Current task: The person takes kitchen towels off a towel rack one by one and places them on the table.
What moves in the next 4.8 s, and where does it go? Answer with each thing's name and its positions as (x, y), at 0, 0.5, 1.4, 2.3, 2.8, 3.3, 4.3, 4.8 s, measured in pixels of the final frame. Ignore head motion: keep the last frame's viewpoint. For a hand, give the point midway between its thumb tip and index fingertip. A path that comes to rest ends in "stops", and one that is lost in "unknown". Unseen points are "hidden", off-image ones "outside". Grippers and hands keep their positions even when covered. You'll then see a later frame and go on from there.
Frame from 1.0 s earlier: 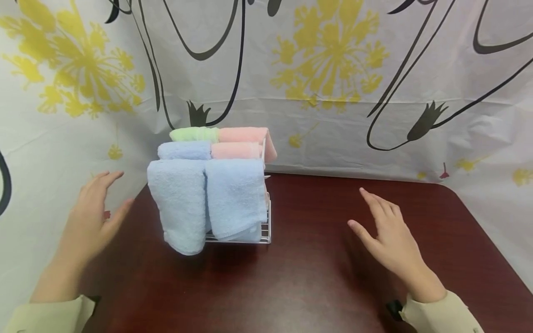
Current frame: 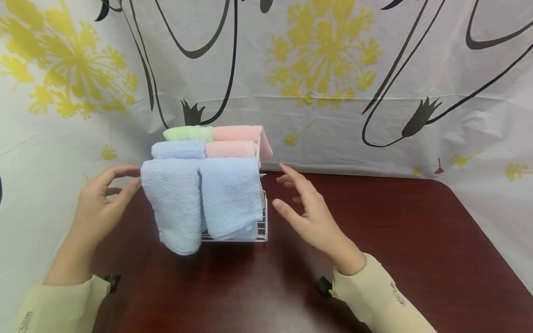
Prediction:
light blue towel: (231, 197) (231, 197) (230, 197) (238, 182) (239, 176) (245, 164) (272, 146) (292, 144)
right hand: (282, 184) (260, 181) (242, 175) (257, 162) (258, 152) (267, 141) (316, 135) (339, 140)

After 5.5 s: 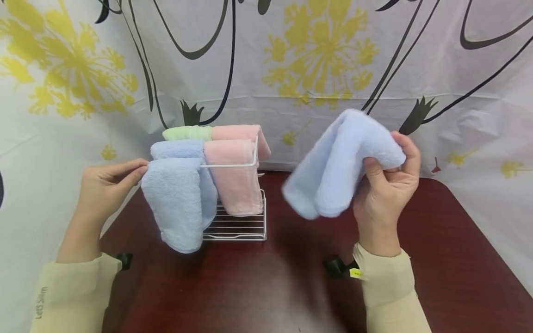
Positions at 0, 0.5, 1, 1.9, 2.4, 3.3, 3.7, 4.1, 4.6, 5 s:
light blue towel: (341, 162) (321, 191) (300, 212) (295, 201) stops
right hand: (382, 145) (343, 171) (313, 182) (303, 177) (307, 182) (317, 180) (299, 180) (262, 191) (224, 196) (206, 193)

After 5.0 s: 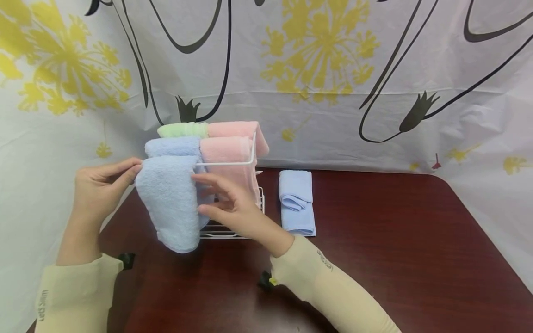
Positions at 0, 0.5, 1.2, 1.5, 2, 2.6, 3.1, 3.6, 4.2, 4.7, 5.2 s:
light blue towel: (169, 201) (170, 201) (184, 200) (193, 198) (210, 195) (219, 189) (226, 181) (226, 160) (248, 140) (275, 131) (311, 132)
right hand: (202, 192) (181, 172) (198, 172) (211, 170) (231, 166) (244, 159) (254, 154) (260, 145) (283, 133) (313, 126) (348, 123)

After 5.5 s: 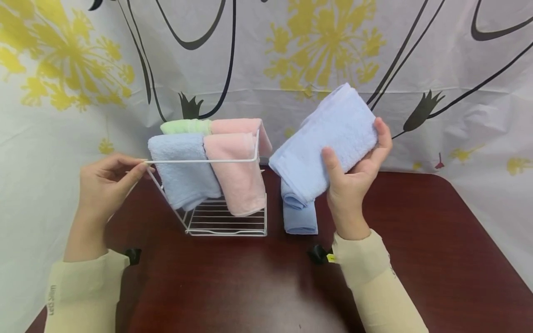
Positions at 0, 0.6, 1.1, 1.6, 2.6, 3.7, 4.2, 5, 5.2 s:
light blue towel: (325, 144) (343, 173) (348, 184) (338, 196) (333, 200) (342, 190) stops
right hand: (357, 133) (364, 162) (365, 171) (345, 176) (336, 183) (335, 170) (302, 151) (247, 135) (241, 141)

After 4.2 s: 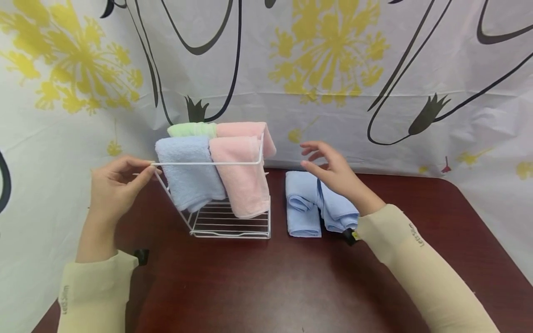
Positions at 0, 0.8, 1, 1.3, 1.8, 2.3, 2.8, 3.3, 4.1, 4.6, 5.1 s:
pink towel: (242, 176) (242, 176) (242, 176) (240, 178) (241, 181) (242, 177) (239, 171) (239, 161) (250, 134) (265, 118) (287, 117)
right hand: (306, 154) (252, 137) (245, 143) (244, 146) (247, 148) (246, 145) (246, 140) (250, 128) (279, 107) (308, 100) (338, 104)

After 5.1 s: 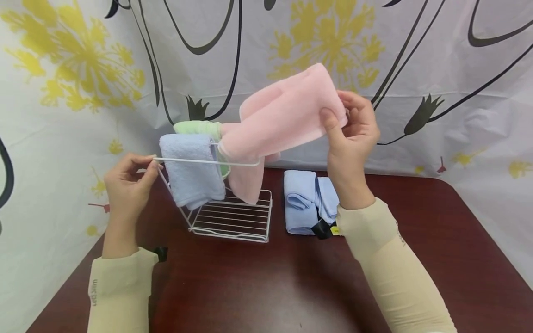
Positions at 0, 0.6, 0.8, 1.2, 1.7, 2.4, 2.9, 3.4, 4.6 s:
pink towel: (286, 114) (310, 127) (320, 141) (335, 163) (377, 185) (399, 208) (389, 206) (379, 206) (377, 211)
right hand: (335, 101) (356, 108) (360, 116) (368, 137) (405, 153) (413, 174) (400, 174) (387, 173) (378, 183)

